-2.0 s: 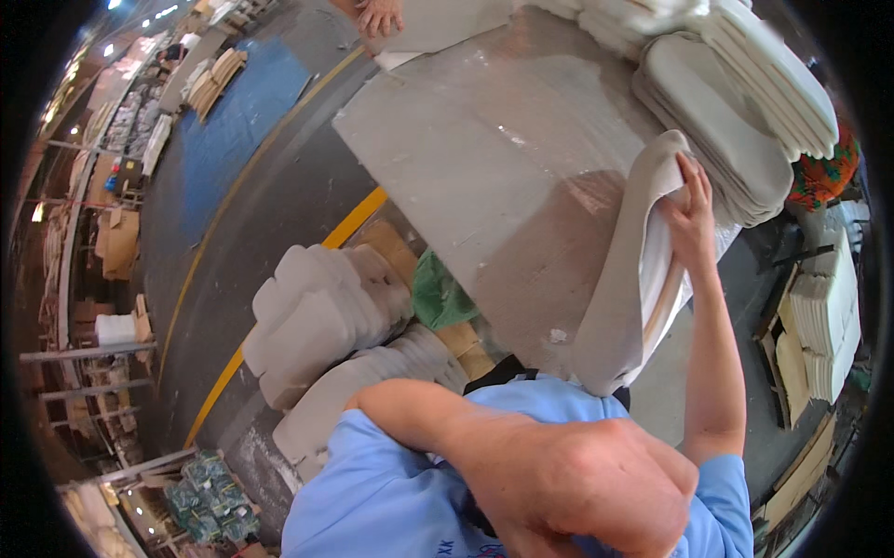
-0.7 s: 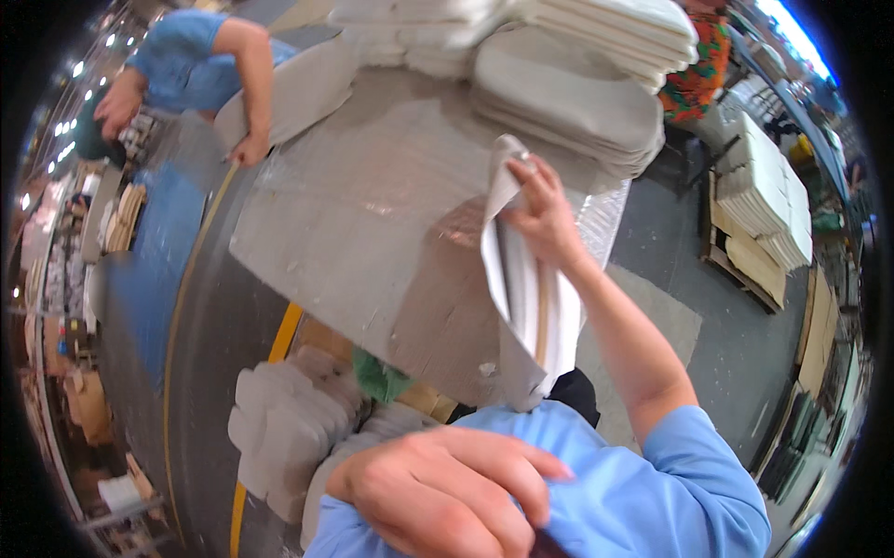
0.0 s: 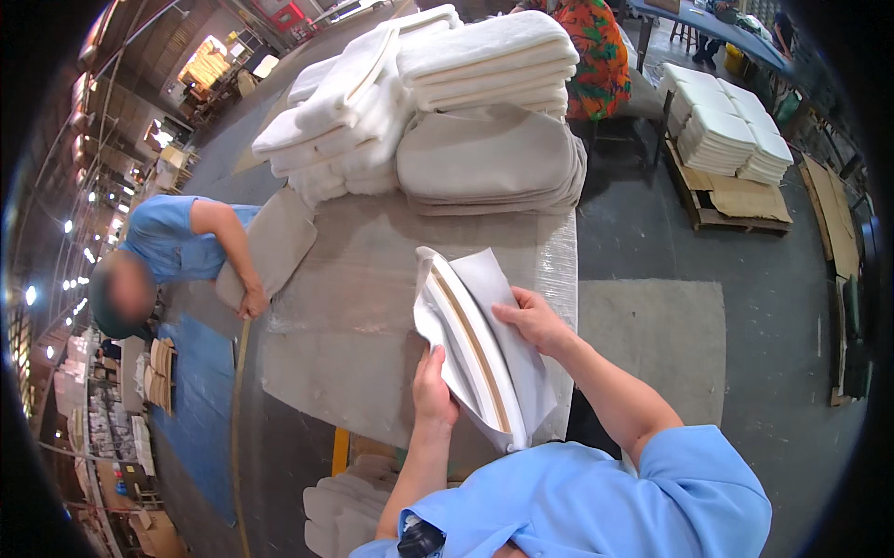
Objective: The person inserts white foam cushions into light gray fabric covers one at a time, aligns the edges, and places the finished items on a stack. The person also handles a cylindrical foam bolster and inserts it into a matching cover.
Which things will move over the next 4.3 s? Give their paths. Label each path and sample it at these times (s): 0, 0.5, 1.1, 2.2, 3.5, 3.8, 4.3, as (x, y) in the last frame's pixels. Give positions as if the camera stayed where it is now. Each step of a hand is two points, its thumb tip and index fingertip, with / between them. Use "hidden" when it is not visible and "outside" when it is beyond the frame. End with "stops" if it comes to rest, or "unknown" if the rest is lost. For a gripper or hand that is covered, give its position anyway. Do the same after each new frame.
cushion in light gray cover: (475, 349) (505, 321) (497, 343) (495, 351) (527, 434) (534, 422) (529, 426)
left hand: (438, 346)/(447, 329) (559, 314)/(536, 282) (437, 362)/(417, 344) (425, 401)/(409, 389) (433, 453)/(441, 458) (503, 402)/(490, 384) (503, 380)/(494, 391)
right hand: (490, 307)/(487, 307) (555, 271)/(529, 275) (554, 305)/(557, 293) (559, 288)/(560, 270) (602, 362)/(598, 357) (564, 351)/(568, 342) (561, 337)/(560, 341)

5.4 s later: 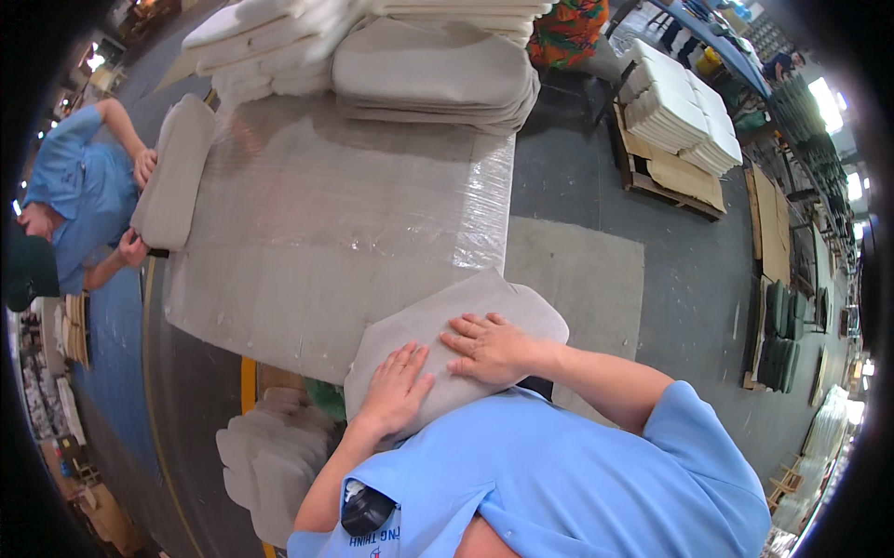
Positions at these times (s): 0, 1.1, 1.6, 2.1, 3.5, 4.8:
cushion in light gray cover: (454, 349) (411, 306) (409, 294) (417, 293) (423, 297) (419, 277)
left hand: (428, 379)/(420, 348) (277, 357)/(308, 338) (348, 340)/(309, 335) (350, 341)/(307, 334) (456, 358)/(452, 325) (360, 364)/(342, 374)
right hand: (451, 366)/(445, 335) (548, 214)/(508, 242) (457, 238)/(477, 199) (411, 340)/(407, 288) (405, 303)/(398, 259) (479, 252)/(464, 231)

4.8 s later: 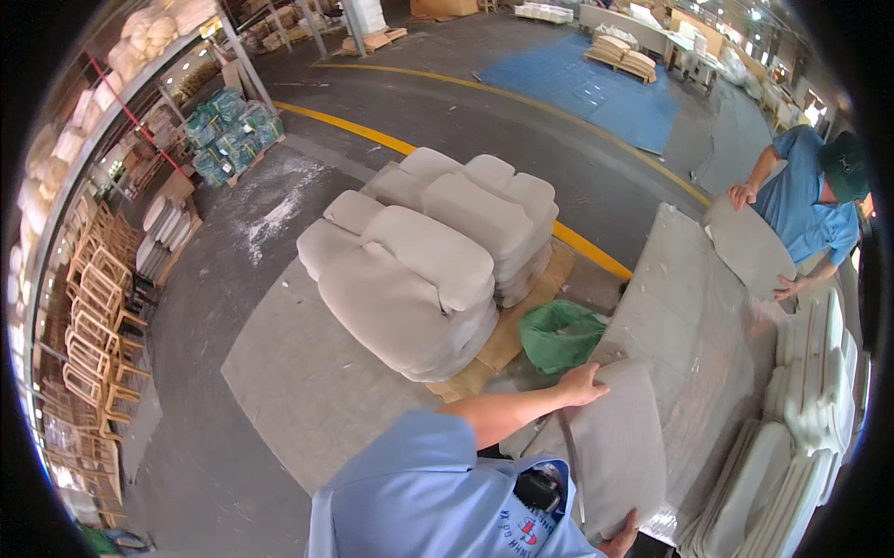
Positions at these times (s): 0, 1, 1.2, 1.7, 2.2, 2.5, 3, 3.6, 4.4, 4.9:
cushion in light gray cover: (615, 449) (347, 258) (351, 230) (368, 238) (472, 322) stops
left hand: (610, 387)/(600, 362) (324, 310)/(344, 306) (335, 280)/(348, 282) (348, 295)/(354, 301) (457, 392)/(458, 398) (539, 454)/(539, 452) (585, 508)/(583, 503) (670, 491)/(666, 488) (704, 503)/(700, 498) (697, 500)/(693, 495)
right hand: (617, 504)/(628, 497) (458, 208)/(475, 183) (468, 224)/(483, 205) (480, 467)/(480, 468) (484, 522)/(484, 522) outside outside unknown

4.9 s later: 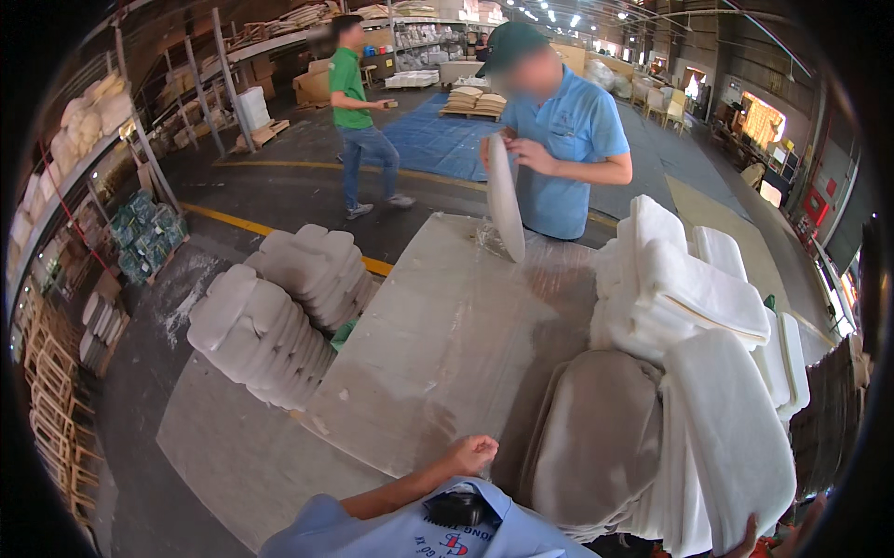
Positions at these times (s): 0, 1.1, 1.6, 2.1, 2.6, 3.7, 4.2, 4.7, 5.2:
white foam cushion: (733, 432) (421, 402) (422, 407) (424, 411) (424, 408) (415, 400) (418, 404) (430, 410) (433, 408)
left hand: (504, 447)/(506, 445) (340, 372)/(352, 381) (323, 375)/(339, 389) (353, 373)/(352, 369) (362, 335)/(371, 347) (408, 411)/(426, 382) (407, 409)/(422, 385) stops
right hand: (747, 523)/(754, 512) (479, 439)/(490, 431) (513, 446)/(511, 451) (516, 449)/(502, 456) (525, 418)/(509, 424) (521, 431)/(521, 430) (540, 430)/(578, 418) (552, 426)/(579, 418) (565, 424)/(584, 417)

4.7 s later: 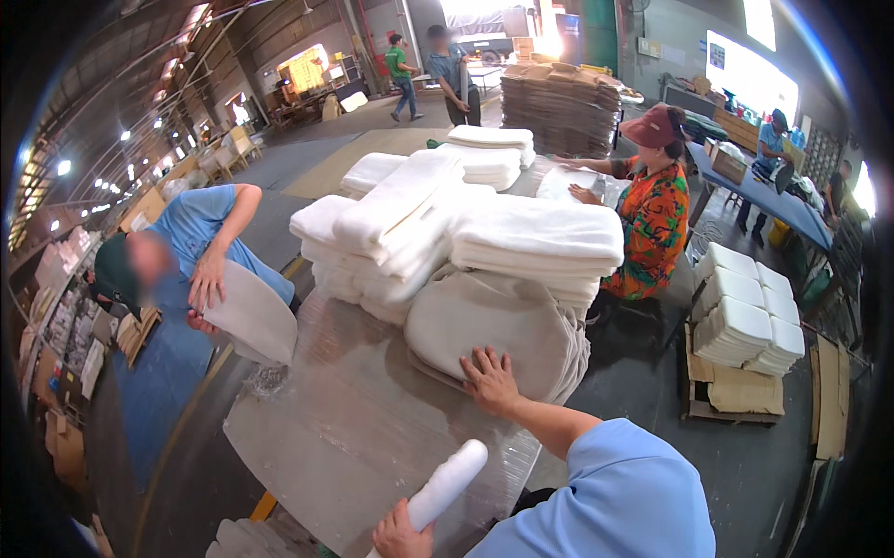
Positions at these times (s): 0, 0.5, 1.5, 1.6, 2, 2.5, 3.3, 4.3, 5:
white foam cushion: (430, 498) (429, 495) (457, 504) (452, 507) (449, 522) stops
light gray fabric cover: (492, 332) (490, 330) (487, 337) (459, 339) (393, 386) (376, 451) (355, 482) (383, 485) (308, 499)
left hand: (426, 522)/(404, 500) (423, 521)/(404, 504) (445, 527)/(433, 508) (451, 530)/(433, 506) (393, 499)/(387, 476) (319, 493)/(315, 478) (353, 501)/(340, 483) (356, 515)/(350, 506) (316, 459)/(304, 450)
right hand: (465, 383)/(463, 357) (466, 371)/(463, 352) (479, 313)/(467, 303) (465, 306)/(453, 298) (417, 322)/(411, 318) (402, 392)/(380, 384) (333, 470)/(327, 446) (334, 463)/(343, 447) (338, 465)/(327, 444)

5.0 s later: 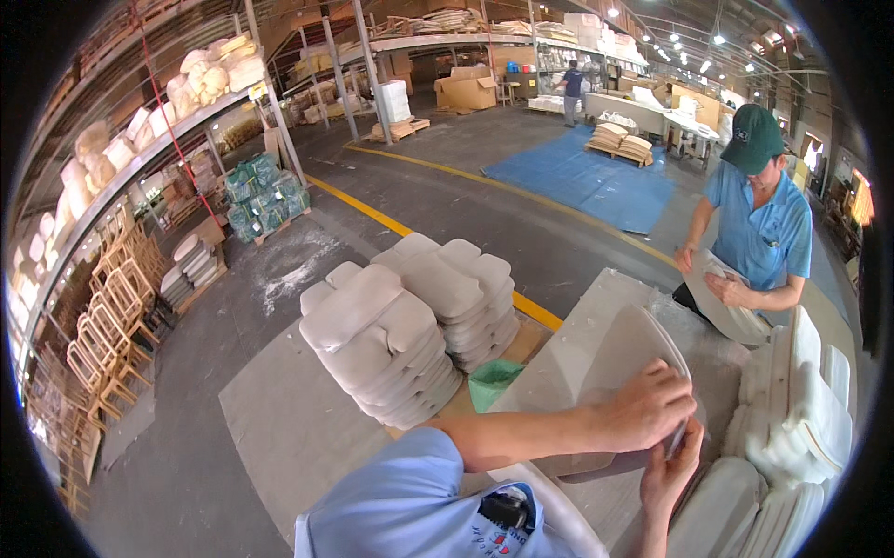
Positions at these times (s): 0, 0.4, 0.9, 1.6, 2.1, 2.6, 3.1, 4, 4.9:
light gray fabric cover: (622, 398) (632, 442) (649, 401) (610, 448) (607, 453) (618, 454) (627, 449) (640, 535) (605, 511)
left hand: (673, 413)/(687, 405) (623, 458)/(630, 440) (656, 398)/(667, 385) (583, 465)/(600, 448) (570, 476)/(597, 448) (588, 458)/(613, 434) (601, 445)/(626, 416) (593, 479)/(611, 484) (555, 467)/(559, 469)
right hand: (661, 431)/(679, 419) (668, 402)/(670, 401) (661, 425)/(661, 429) (654, 442)/(657, 437) (651, 449)/(651, 450) (664, 444)/(663, 447) (671, 455)/(662, 459) outside (553, 476)/(554, 485)

